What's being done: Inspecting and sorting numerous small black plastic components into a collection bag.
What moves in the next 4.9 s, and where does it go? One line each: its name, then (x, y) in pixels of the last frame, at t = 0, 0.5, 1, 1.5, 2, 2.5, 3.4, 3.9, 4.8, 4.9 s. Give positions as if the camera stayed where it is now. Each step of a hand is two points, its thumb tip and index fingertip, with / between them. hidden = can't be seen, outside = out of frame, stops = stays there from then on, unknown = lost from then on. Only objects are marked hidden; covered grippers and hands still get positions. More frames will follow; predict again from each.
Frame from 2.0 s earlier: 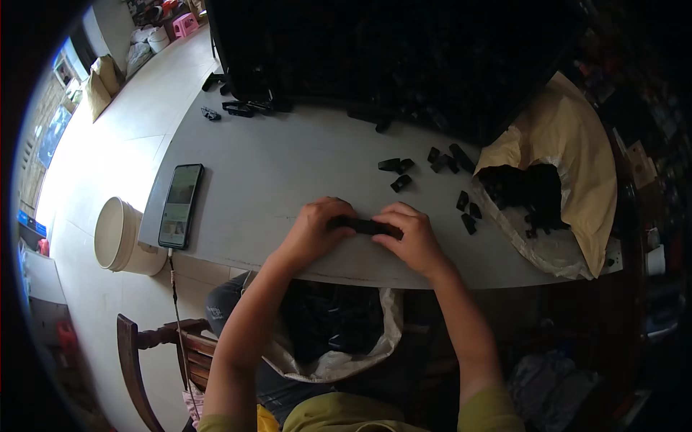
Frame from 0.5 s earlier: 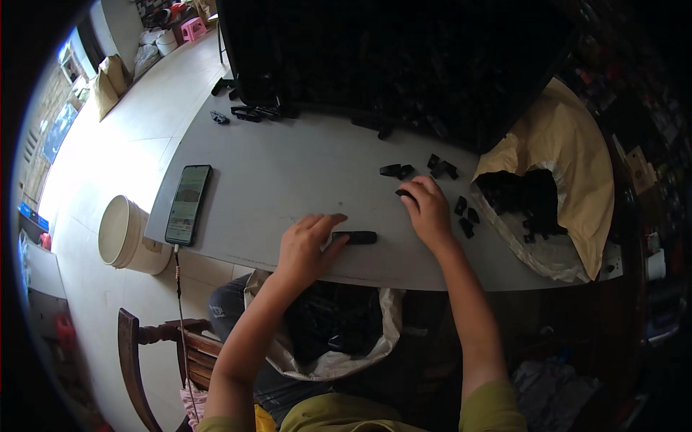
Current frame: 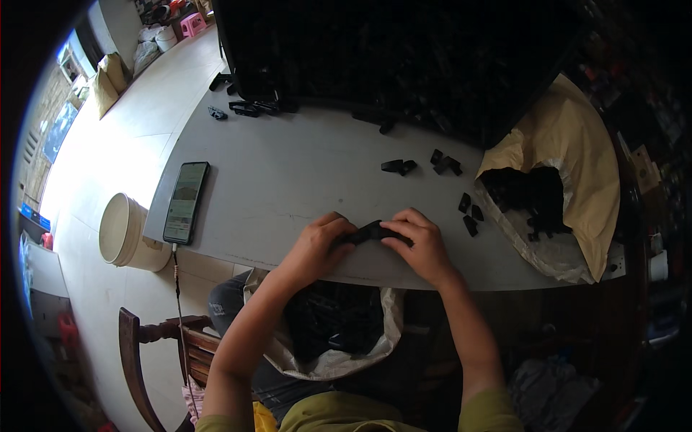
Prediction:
long black plastic part: (360, 234) (359, 241) (354, 274) (354, 274) (354, 274) (354, 274) (354, 274) (354, 274) hidden hidden
long black plastic part: hidden hidden hidden hidden hidden (355, 162) (372, 241) (359, 243) hidden hidden
long black plastic part: hidden hidden hidden hidden hidden hidden (298, 204) (298, 204) (340, 248) (342, 247)
small black plastic clip: hidden hidden hidden hidden hidden hidden (439, 207) (387, 248) hidden hidden
small black plastic clip: hidden hidden hidden hidden hidden hidden hidden (464, 238) (382, 246) (383, 247)
left hand: (349, 248)/(354, 231) (346, 248)/(353, 237) (372, 122)/(349, 107) (384, 123)/(374, 118) (385, 129)/(373, 124) (348, 170)/(339, 160) (360, 246)/(362, 229) (359, 250)/(362, 236) (332, 257)/(331, 239) (332, 257)/(331, 240)
right hand: (383, 240)/(383, 222) (371, 253)/(369, 237) (377, 264)/(376, 253) (420, 232)/(415, 228) (488, 224)/(486, 217) (475, 229)/(466, 210) (433, 214)/(437, 198) (374, 257)/(377, 239) (368, 251)/(369, 233) (370, 253)/(370, 236)

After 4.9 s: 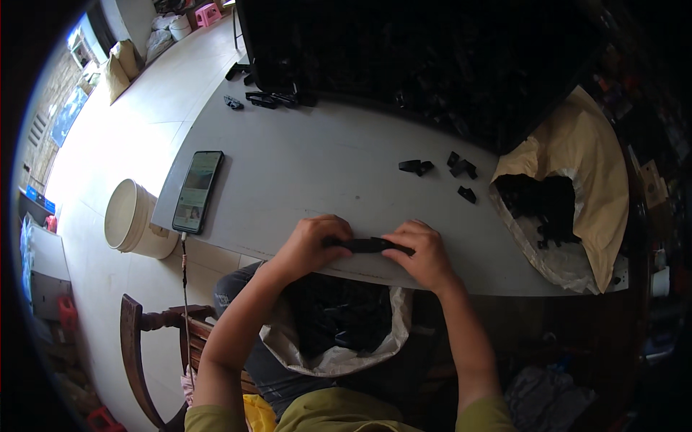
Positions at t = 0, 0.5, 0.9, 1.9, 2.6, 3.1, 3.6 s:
long black plastic part: hidden hidden hidden hidden (355, 212) (346, 244) (351, 259)
left hand: (345, 254)/(346, 237) (287, 140)/(284, 125) (319, 122)/(308, 100) (350, 167)/(348, 136) (340, 227)/(339, 202) (347, 252)/(347, 233) (348, 267)/(351, 249)
right hand: (384, 253)/(384, 235) (369, 301)/(365, 280) (395, 247)/(393, 236) (358, 165)/(357, 139) (396, 198)/(392, 182) (385, 232)/(392, 218) (374, 273)/(375, 254)

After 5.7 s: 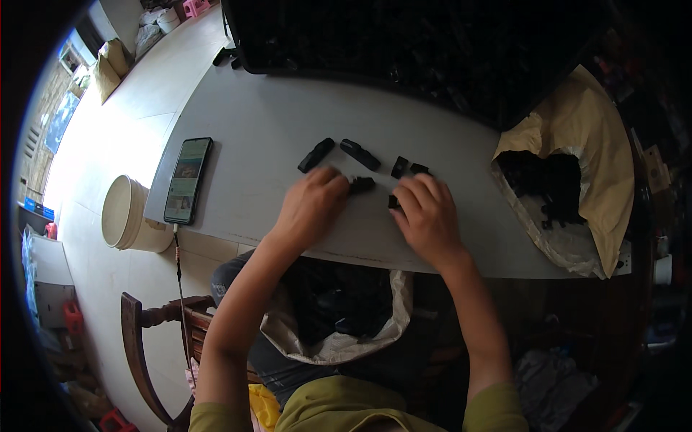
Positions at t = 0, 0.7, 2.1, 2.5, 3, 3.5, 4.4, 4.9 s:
long black plastic part: (358, 186) (361, 248) (361, 248) (361, 248) (361, 248) hidden hidden hidden
long black plastic part: (360, 154) (360, 154) (340, 185) (357, 193) (353, 198) (354, 239) stops
small black plastic clip: (399, 167) (399, 167) (392, 177) (392, 192) (394, 195) hidden hidden hidden
left hand: (339, 197)/(342, 187) (347, 226)/(358, 207) (328, 180)/(330, 165) (342, 203)/(347, 186) (341, 209)/(345, 194) (323, 199)/(332, 186) (253, 80)/(251, 68) (213, 132)/(210, 121)
right hand: (397, 203)/(395, 186) (386, 238)/(393, 217) (391, 185)/(386, 170) (383, 198)/(382, 182) (381, 208)/(381, 191) (388, 210)/(386, 186) (413, 197)/(408, 176) (413, 207)/(407, 186)

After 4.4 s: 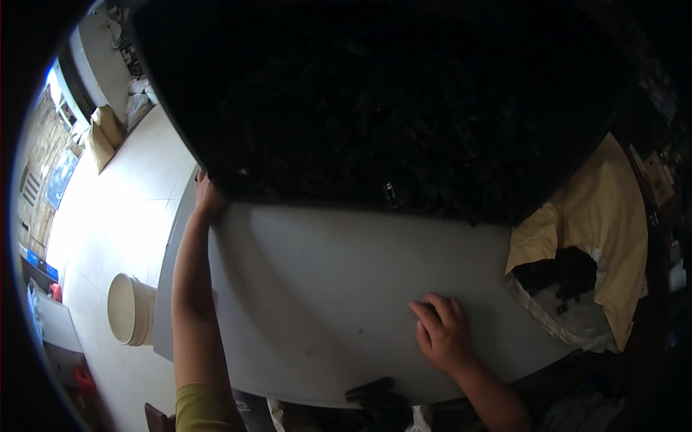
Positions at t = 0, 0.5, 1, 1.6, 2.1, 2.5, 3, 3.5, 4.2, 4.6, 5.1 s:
long black plastic part: hidden hidden hidden hidden (339, 336) (351, 343) (378, 360) hidden hidden hidden hidden
long black plastic part: hidden hidden hidden hidden (380, 318) (380, 318) (380, 318) (380, 318) (383, 337) (375, 372) (373, 383)
small black plastic clip: hidden hidden hidden hidden (422, 315) (434, 340) (415, 362) hidden hidden hidden hidden
small black plastic clip: hidden hidden hidden hidden hidden hidden hidden hidden hidden (477, 299) (408, 367)
left hand: (233, 185)/(229, 169) (202, 241)/(197, 228) (219, 174)/(214, 166) (267, 247)/(261, 227) (298, 300)/(313, 286) (350, 357)/(344, 335) (372, 367)/(374, 353) (352, 423)/(354, 410) (370, 344)/(384, 327) (371, 379)/(372, 372) (369, 390)/(372, 376)
right hand: (423, 325)/(416, 307) (423, 334)/(416, 317) (418, 329)/(409, 313) (412, 316)/(407, 301) (417, 316)/(419, 298) (425, 339)/(431, 327) (403, 365)/(404, 351) (549, 271)/(561, 255) (475, 281)/(500, 260) (461, 300)/(471, 282) (400, 371)/(406, 355)

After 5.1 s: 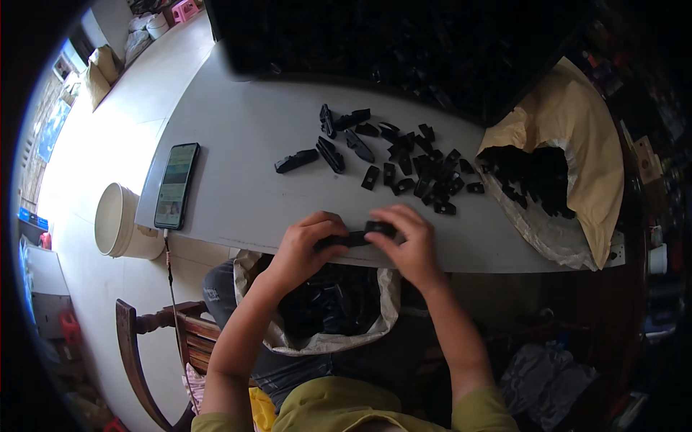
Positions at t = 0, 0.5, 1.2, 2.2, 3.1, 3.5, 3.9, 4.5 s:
long black plastic part: (295, 161) (295, 161) (295, 161) (334, 233) hidden hidden hidden hidden
long black plastic part: (330, 154) (330, 154) (330, 154) (330, 154) (339, 203) (338, 225) (342, 256) (342, 256)
long black plastic part: (359, 146) (359, 146) (359, 146) (359, 146) (359, 146) (359, 146) (359, 146) (350, 202)
small black plastic clip: (381, 228) (373, 243) hidden hidden hidden hidden hidden hidden
small black plastic clip: (370, 177) (370, 177) (372, 177) (374, 229) hidden hidden hidden hidden
small black plastic clip: (389, 174) (389, 174) (389, 174) (389, 174) (385, 190) (376, 228) hidden hidden
small black plastic clip: (403, 186) (403, 186) (403, 186) (403, 186) (403, 186) (403, 186) (406, 185) (386, 211)
left hand: (340, 250)/(344, 230) (334, 254)/(337, 239) (303, 200)/(308, 185) (319, 247)/(322, 229) (329, 221)/(336, 208) (328, 234)/(332, 217) (334, 219)/(342, 204) (341, 208)/(350, 192)
right hand: (373, 232)/(379, 212) (363, 255)/(363, 229) (380, 186)/(368, 169) (365, 238)/(363, 217) (385, 198)/(377, 178) (364, 237)/(368, 218) (398, 201)/(392, 188) (376, 214)/(379, 192)

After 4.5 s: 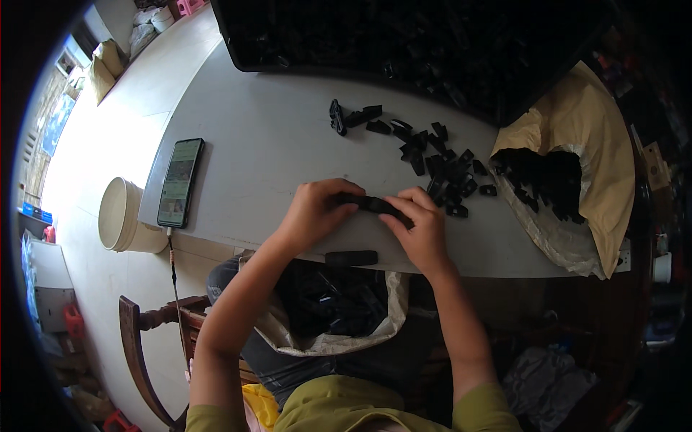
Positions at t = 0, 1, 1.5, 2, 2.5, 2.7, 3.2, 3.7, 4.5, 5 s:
long black plastic part: (359, 202) (356, 216) (353, 243) stops
long black plastic part: (337, 117) (337, 117) (331, 130) (340, 189) (340, 196) (343, 197) (353, 207) (322, 242) stops
long black plastic part: (363, 116) (363, 116) (363, 116) (363, 116) (363, 116) (363, 116) (363, 116) (366, 114) (350, 200) (340, 219)
small black plastic clip: (396, 213) (387, 230) hidden hidden hidden hidden hidden hidden hidden hidden
small black plastic clip: (378, 126) (378, 126) (401, 153) (421, 180) (369, 199) (377, 202) (387, 213) hidden hidden hidden
left hand: (349, 208)/(359, 192) (350, 227)/(357, 191) (325, 133)/(336, 119) (337, 204)/(344, 180) (341, 205)/(345, 187) (340, 205)/(345, 189) (346, 214)/(352, 195) (361, 131)/(357, 118) (342, 211)/(352, 191) (337, 228)/(341, 212)
right hand: (386, 214)/(389, 192) (379, 237)/(381, 218) (377, 155)/(373, 146) (416, 177)/(412, 159) (364, 204)/(363, 174) (366, 209)/(371, 190) (376, 221)/(380, 204) (412, 168)/(424, 161) (371, 212)/(378, 193) (356, 234)/(362, 217)

